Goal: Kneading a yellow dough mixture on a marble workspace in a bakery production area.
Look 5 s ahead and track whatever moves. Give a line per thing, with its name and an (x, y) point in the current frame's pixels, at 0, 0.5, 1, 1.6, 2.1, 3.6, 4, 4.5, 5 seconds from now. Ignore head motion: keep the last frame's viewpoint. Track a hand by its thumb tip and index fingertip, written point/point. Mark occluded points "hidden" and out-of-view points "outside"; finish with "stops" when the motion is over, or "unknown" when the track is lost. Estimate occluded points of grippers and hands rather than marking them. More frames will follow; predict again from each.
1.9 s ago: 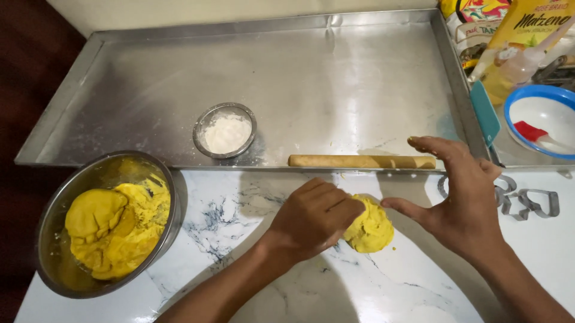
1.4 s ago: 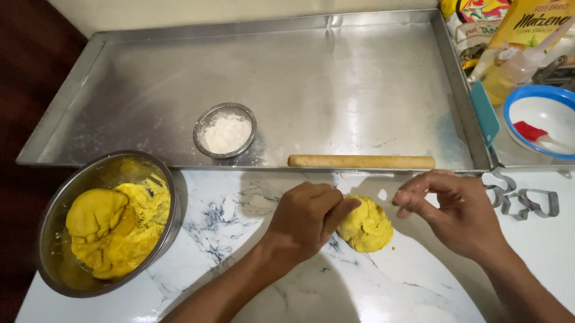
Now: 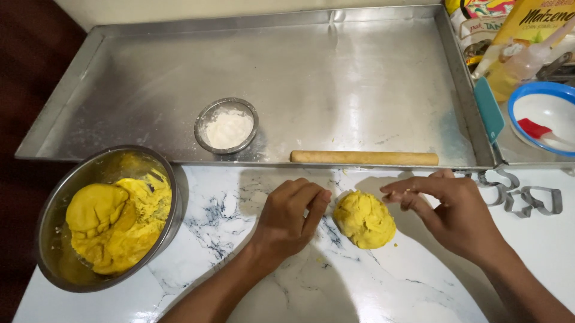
left hand: (326, 195)/(322, 198) (329, 199)/(323, 204) (329, 201)/(333, 189) (304, 178)/(337, 193) (334, 196)/(335, 191) (329, 192)/(324, 191) (316, 185)/(325, 180) (325, 194)/(326, 189) (323, 192)/(323, 182)
right hand: (399, 199)/(393, 196) (403, 203)/(401, 204) (402, 198)/(399, 198) (409, 187)/(411, 195) (401, 193)/(397, 193) (397, 194)/(394, 193) (382, 192)/(391, 189) (379, 196)/(385, 191) (400, 185)/(380, 172)

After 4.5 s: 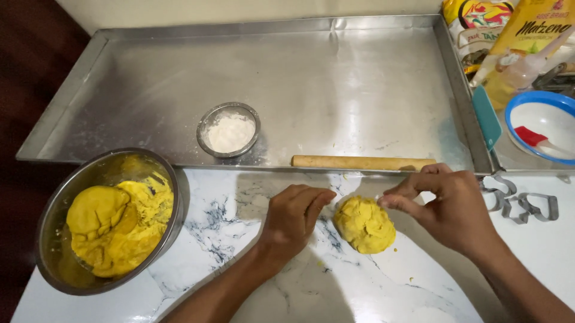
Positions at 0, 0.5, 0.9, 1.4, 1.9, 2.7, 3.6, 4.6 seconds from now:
right hand: (383, 201)/(388, 196) (403, 190)/(383, 177) (397, 201)/(406, 199) (401, 193)/(396, 190) (397, 198)/(390, 198) (402, 201)/(399, 190) (398, 202)/(394, 183) (415, 192)/(395, 177)

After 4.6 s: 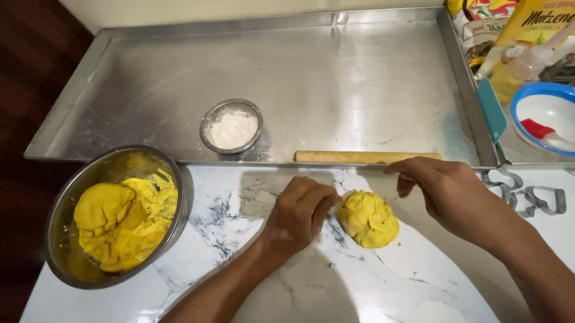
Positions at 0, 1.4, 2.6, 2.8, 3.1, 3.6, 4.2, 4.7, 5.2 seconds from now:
yellow dough ball: (367, 219) (367, 219) (360, 236) (362, 238) (363, 234) (370, 206) (301, 186) (294, 182) (287, 183)
left hand: (337, 200)/(331, 195) (347, 205)/(333, 205) (341, 223)/(346, 210) (346, 277)/(353, 209) (351, 263)/(358, 206) (367, 218)/(366, 191) (304, 192)/(296, 172) (288, 183)/(289, 168) (285, 184)/(283, 168)
right hand: (417, 187)/(397, 172) (396, 192)/(404, 192) (389, 251)/(381, 210) (396, 242)/(395, 227) (405, 232)/(385, 228) (443, 186)/(401, 197) (371, 237)/(382, 190) (362, 228)/(363, 185) (350, 225)/(341, 188)

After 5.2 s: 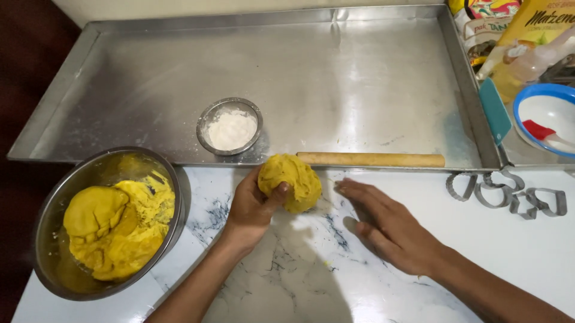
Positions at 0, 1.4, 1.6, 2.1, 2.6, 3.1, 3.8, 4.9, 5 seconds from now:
yellow dough ball: (290, 182) (266, 170) (269, 170) (270, 170) (277, 175) stops
left hand: (288, 183)/(285, 166) (259, 168)/(261, 156) (260, 168)/(263, 154) (263, 168)/(264, 158) (269, 172)/(271, 161) (264, 169)/(268, 158) stops
right hand: (354, 225)/(344, 187) (369, 248)/(337, 247) (361, 215)/(333, 193) (401, 252)/(365, 234) (346, 255)/(356, 207) (324, 259)/(298, 254) (333, 262)/(304, 256) (348, 269)/(325, 259) (355, 271)/(332, 259)

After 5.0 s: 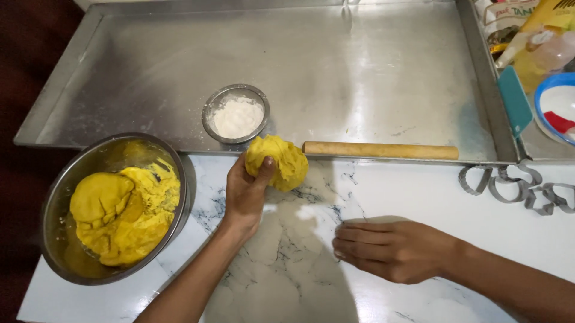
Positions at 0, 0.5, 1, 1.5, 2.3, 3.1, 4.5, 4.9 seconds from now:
yellow dough ball: (278, 162) (295, 176) (304, 179) (318, 190) (315, 189) (312, 189) (315, 196) (315, 198)
left hand: (269, 158)/(271, 148) (293, 175)/(290, 158) (304, 180)/(300, 163) (321, 193)/(311, 172) (318, 191)/(309, 171) (313, 191)/(306, 171) (319, 201)/(304, 178) (322, 205)/(303, 181)
right hand: (360, 261)/(337, 249) (377, 247)/(352, 234) (388, 255)/(362, 241) (381, 235)/(374, 226) (387, 220)/(376, 205) (388, 215)/(398, 209) (386, 213)/(390, 210) (403, 211)/(394, 206)

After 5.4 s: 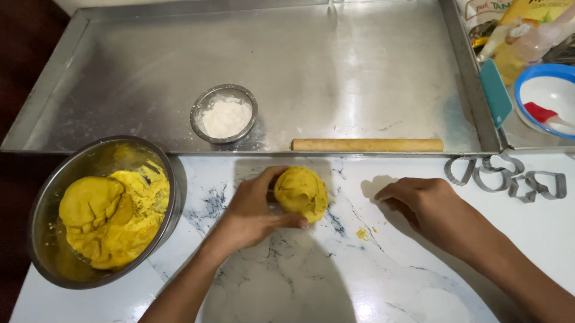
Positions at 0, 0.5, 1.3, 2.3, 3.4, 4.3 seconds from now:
left hand: (311, 228)/(290, 173) (294, 193)/(278, 154) (346, 204)/(363, 185) (379, 206)/(358, 203) (421, 233)/(421, 188) (437, 239)/(407, 181)
right hand: (394, 208)/(378, 195) (380, 213)/(379, 203) (393, 196)/(376, 188) (379, 206)/(384, 204) (382, 223)/(416, 127) (368, 227)/(420, 133)

